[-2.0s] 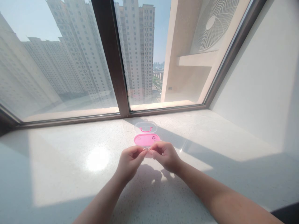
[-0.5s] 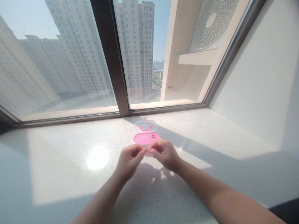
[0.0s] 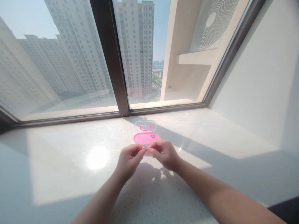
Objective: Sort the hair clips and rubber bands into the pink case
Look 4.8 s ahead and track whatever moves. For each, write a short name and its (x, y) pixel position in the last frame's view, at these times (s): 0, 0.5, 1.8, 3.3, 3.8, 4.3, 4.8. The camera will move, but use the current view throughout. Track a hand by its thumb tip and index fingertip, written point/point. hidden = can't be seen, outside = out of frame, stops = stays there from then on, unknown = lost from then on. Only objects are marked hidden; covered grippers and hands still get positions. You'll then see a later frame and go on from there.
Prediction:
left hand: (146, 150)/(146, 155) (147, 153)/(148, 157) (147, 154)/(147, 156) (136, 140)/(136, 141) (137, 141)/(137, 142) stops
right hand: (150, 151)/(149, 153) (150, 150)/(148, 154) (151, 152)/(149, 156) (153, 146)/(150, 148) (152, 148)/(149, 151) stops

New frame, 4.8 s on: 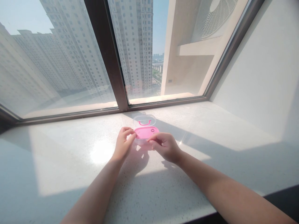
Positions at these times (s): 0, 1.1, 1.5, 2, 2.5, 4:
left hand: (135, 134)/(138, 137) (136, 134)/(130, 122) (143, 144)/(130, 121) (141, 142)/(129, 119) (141, 141)/(132, 121) (145, 139)/(146, 131)
right hand: (152, 142)/(148, 144) (157, 129)/(161, 116) (156, 140)/(157, 116) (155, 141)/(157, 115) (155, 139)/(155, 116) (148, 144)/(144, 131)

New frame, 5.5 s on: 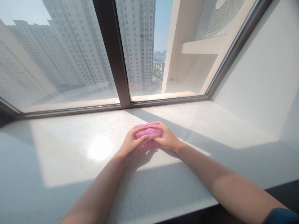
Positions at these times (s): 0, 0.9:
pink case with clear lid: (149, 133) (158, 120)
left hand: (148, 136)/(149, 127) (137, 128)/(134, 119)
right hand: (153, 138)/(147, 127) (160, 128)/(164, 114)

